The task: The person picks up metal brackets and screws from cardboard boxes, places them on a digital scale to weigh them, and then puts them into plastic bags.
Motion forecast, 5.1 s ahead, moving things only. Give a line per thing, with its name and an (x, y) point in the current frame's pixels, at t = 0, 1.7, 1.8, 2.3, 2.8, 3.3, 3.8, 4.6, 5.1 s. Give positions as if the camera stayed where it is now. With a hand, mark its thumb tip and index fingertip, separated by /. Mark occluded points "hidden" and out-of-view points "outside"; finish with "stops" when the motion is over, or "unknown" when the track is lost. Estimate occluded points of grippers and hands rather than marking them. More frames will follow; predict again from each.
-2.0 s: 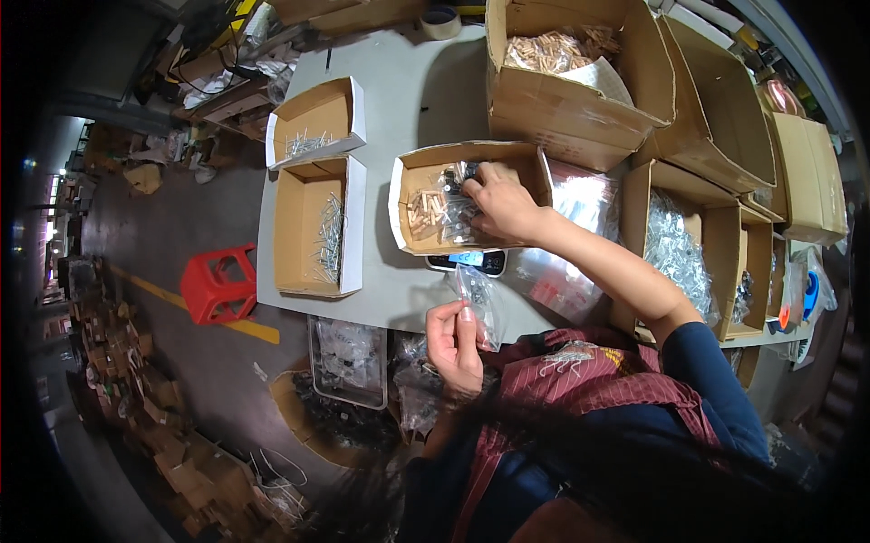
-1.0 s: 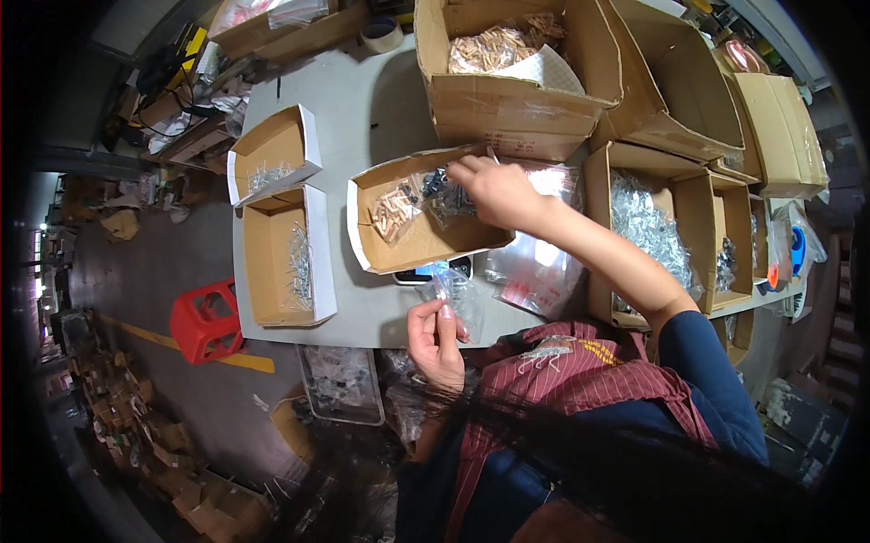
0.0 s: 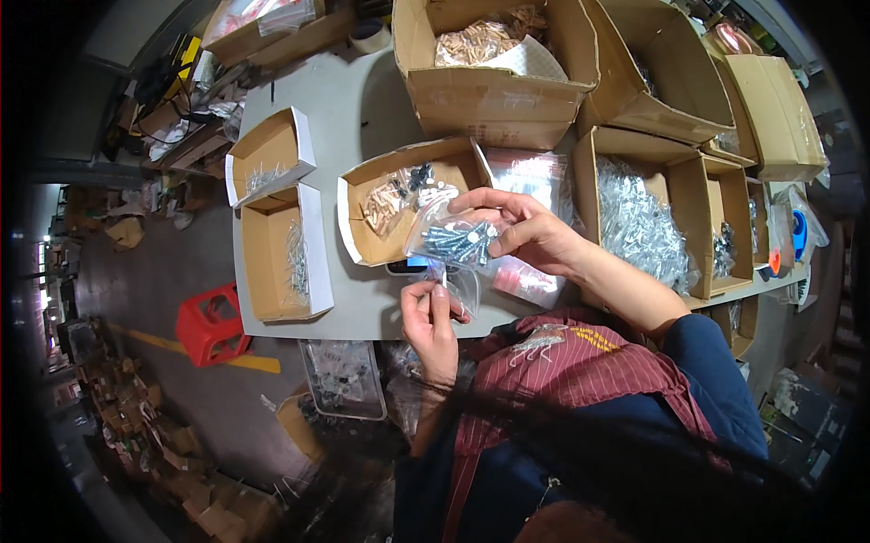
clear zip bag: (457, 289) (454, 317) (456, 313) (442, 309) (458, 315) (452, 310) (455, 304) (470, 302) (454, 306)
small bag of long screws: (455, 240) (457, 301) (459, 310) (434, 321) (458, 322) (449, 309) (454, 305) (468, 304) (449, 305)
small bag of white caps: (436, 195) (436, 195) (436, 195) (436, 195) (436, 195) (436, 195) (425, 218) (474, 292) hidden
small bag of black fittings: (419, 176) (419, 176) (419, 176) (419, 176) (419, 176) (419, 176) (419, 176) (419, 176) (401, 185)
left hand: (439, 290)/(438, 287) (427, 311)/(424, 305) (428, 311)/(424, 303) (434, 324)/(424, 298) (446, 321)/(436, 307) (431, 328)/(426, 322) (439, 314)/(439, 321) (442, 307)/(448, 319) (437, 320)/(444, 328)
right hand: (499, 253)/(456, 209) (506, 310)/(457, 278) (506, 324)/(452, 285) (498, 333)/(463, 326) (472, 291)/(468, 273) (458, 219)/(453, 205) (452, 218)/(459, 218) (499, 297)/(496, 292) (429, 201)/(427, 194)

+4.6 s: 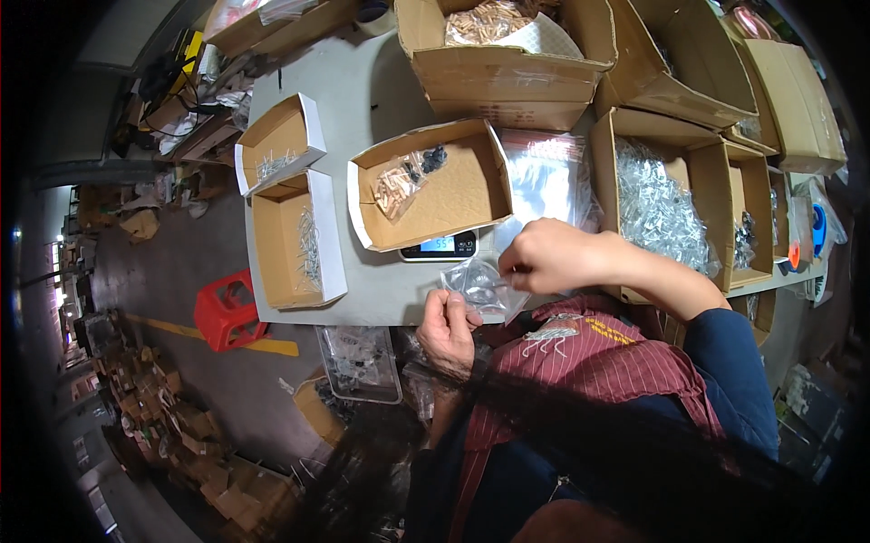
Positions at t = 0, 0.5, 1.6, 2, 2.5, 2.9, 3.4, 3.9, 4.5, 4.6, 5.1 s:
clear zip bag: (484, 289) (468, 293) (471, 277) (473, 280) (471, 293) (469, 301) (515, 305) (517, 283) (537, 287) stops
small bag of long screws: (481, 292) (464, 293) (471, 280) (473, 283) hidden hidden hidden hidden hidden hidden hidden
small bag of wooden dowels: (396, 187) (396, 187) (412, 214) (410, 205) (438, 234) (465, 262) (504, 303) (510, 277) hidden hidden hidden
small bag of black fittings: (432, 159) (412, 168) (422, 201) (425, 213) (459, 239) (491, 264) (535, 299) (541, 261) (533, 270) (530, 274) (521, 272)
left hand: (455, 294)/(461, 306) (450, 307)/(457, 315) (454, 295)/(459, 303) (457, 296)/(461, 307) (450, 298)/(462, 308) (463, 314)/(470, 323) (484, 321)/(497, 328) (495, 287)/(483, 282) (515, 290)/(516, 271) (510, 288)/(515, 272) (515, 283)/(517, 275)
right hand: (512, 285)/(510, 280) (441, 184)/(439, 177) (432, 213)/(398, 190) (436, 221)/(428, 195) (490, 280)/(481, 268) (494, 312)/(490, 298) (560, 302)/(528, 290) (556, 263)/(532, 233) (550, 281)/(528, 244) (551, 283)/(529, 247) (551, 287)/(529, 253)

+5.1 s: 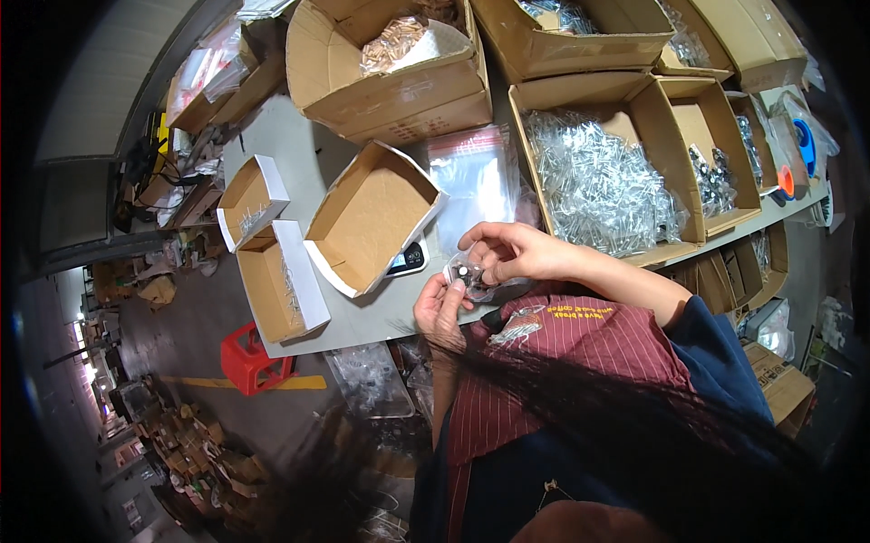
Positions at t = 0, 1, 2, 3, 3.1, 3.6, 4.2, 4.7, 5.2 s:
clear zip bag: (483, 288) (489, 286) (488, 287) (486, 289) (487, 288) (487, 289) (479, 293) (465, 284) (469, 284)
left hand: (458, 284)/(461, 275) (457, 281)/(463, 281) (455, 281)/(460, 276) (457, 285)/(462, 275) (459, 285)/(464, 275) (458, 286)/(461, 274) (437, 287)/(456, 284) (439, 302)/(443, 291) (451, 299)/(450, 293)
right hand: (491, 280)/(464, 252) (495, 262)/(468, 244) (481, 266)/(464, 255) (473, 269)/(469, 263) (472, 265)/(471, 263) (471, 264)/(470, 263) (485, 266)/(476, 250) (506, 299)/(496, 285) (507, 280)/(481, 259)

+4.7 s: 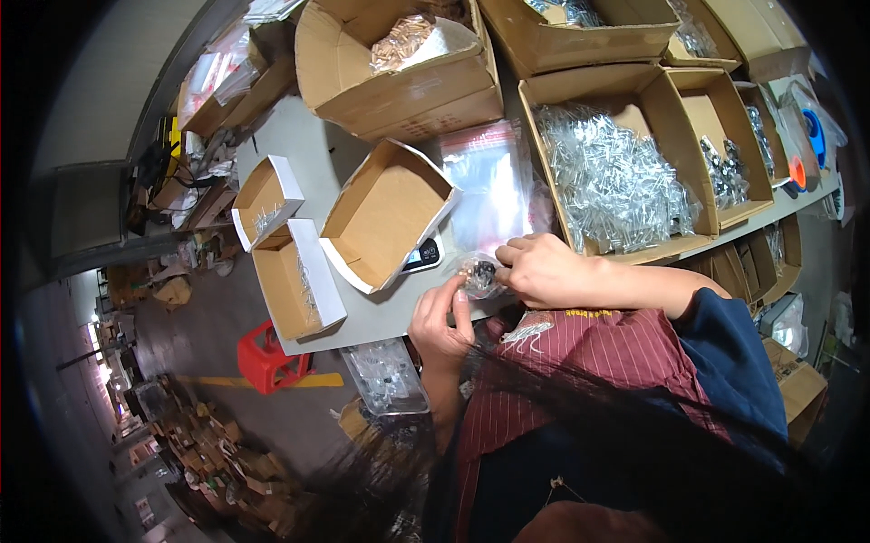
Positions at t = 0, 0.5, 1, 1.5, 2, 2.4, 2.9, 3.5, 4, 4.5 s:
clear zip bag: (480, 277) (483, 277) (493, 283) (488, 280) (492, 283) (493, 287) (482, 287) (449, 305) (496, 375) hidden
left hand: (454, 295)/(457, 284) (466, 292)/(465, 286) (471, 289)/(467, 284) (464, 274)/(459, 266) (469, 273)/(464, 270) (473, 277)/(467, 275) (441, 290)/(441, 288) (465, 327)/(435, 283) (484, 381)/(491, 360) (507, 376)/(479, 402)
right hand: (521, 292)/(511, 277) (521, 272)/(495, 251) (516, 269)/(510, 257) (502, 270)/(492, 260) (488, 273)/(479, 258) (494, 279)/(488, 266) (530, 272)/(521, 253) (491, 319)/(497, 312) (460, 305)/(467, 309) (468, 277)/(458, 269)

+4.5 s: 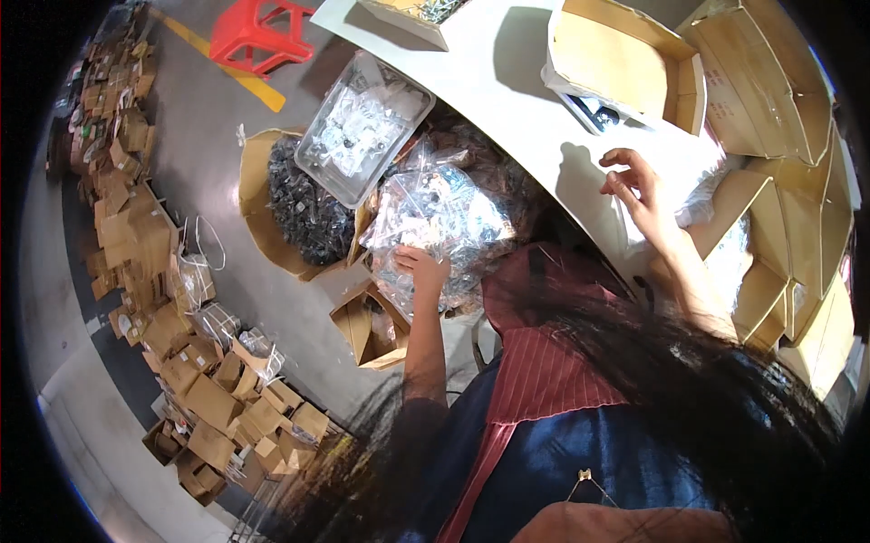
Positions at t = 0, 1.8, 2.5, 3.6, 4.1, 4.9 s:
small bag of wooden dowels: hidden hidden hidden (842, 185) (804, 300) (789, 305)
small bag of long screws: hidden hidden (803, 198) (834, 242) (819, 339) (791, 310)
left hand: (444, 254)/(397, 248) (639, 121)/(644, 67) (743, 70)/(735, 59) unknown
right hand: (611, 179)/(607, 163) (760, 517)/(769, 513) (802, 210)/(811, 199) (844, 258)/(845, 254) (832, 341)/(837, 326) (786, 233)/(790, 231)

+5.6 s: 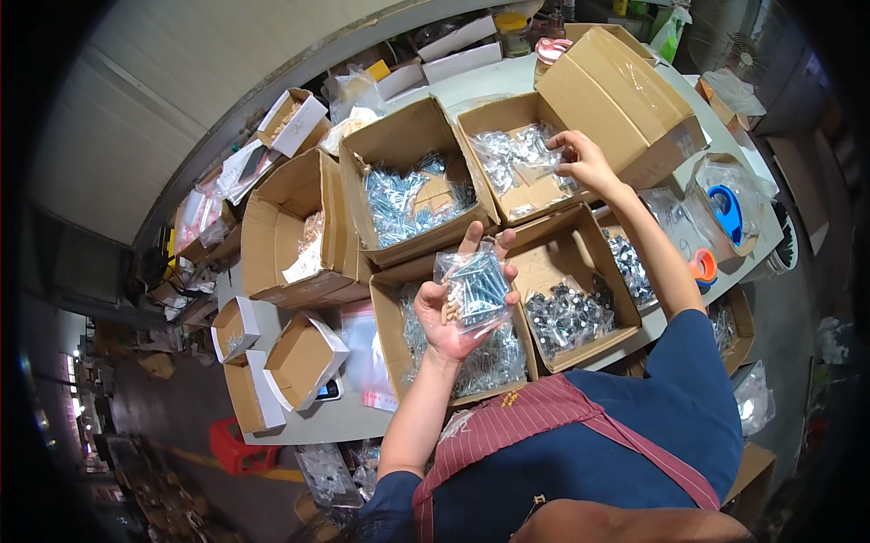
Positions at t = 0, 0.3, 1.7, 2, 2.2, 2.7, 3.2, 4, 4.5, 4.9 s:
small bag of wooden dowels: (453, 307) (452, 329) hidden hidden hidden hidden hidden hidden hidden hidden
small bag of long screws: (476, 286) (478, 305) (492, 325) (494, 337) (489, 339) (506, 345) (533, 351) (504, 345) (382, 377) (362, 410)
small bag of white caps: (541, 160) (542, 190) (486, 336) (489, 362) (488, 364) (499, 361) (527, 369) (503, 364) (389, 390) (370, 422)
small bag of black fittings: hidden hidden hidden hidden (632, 262) (646, 272) (626, 283) (565, 279) (512, 274) (468, 295)
left hand: (439, 289)/(481, 224) (450, 316)/(484, 240) (460, 327)/(499, 283) (466, 326)/(501, 294) (468, 328)/(493, 299) (492, 329)/(514, 313) (519, 315)/(552, 327) (491, 318)/(518, 315) (359, 363)/(374, 346) (339, 399)/(348, 384)
right hand: (559, 170)/(552, 148) (566, 204)/(561, 172) (628, 242)/(625, 226) (628, 274)/(623, 252) (634, 262)/(635, 255) (648, 278)/(649, 266) (625, 292)/(614, 272) (565, 290)/(560, 283) (498, 290)/(499, 289) (474, 302)/(475, 303)

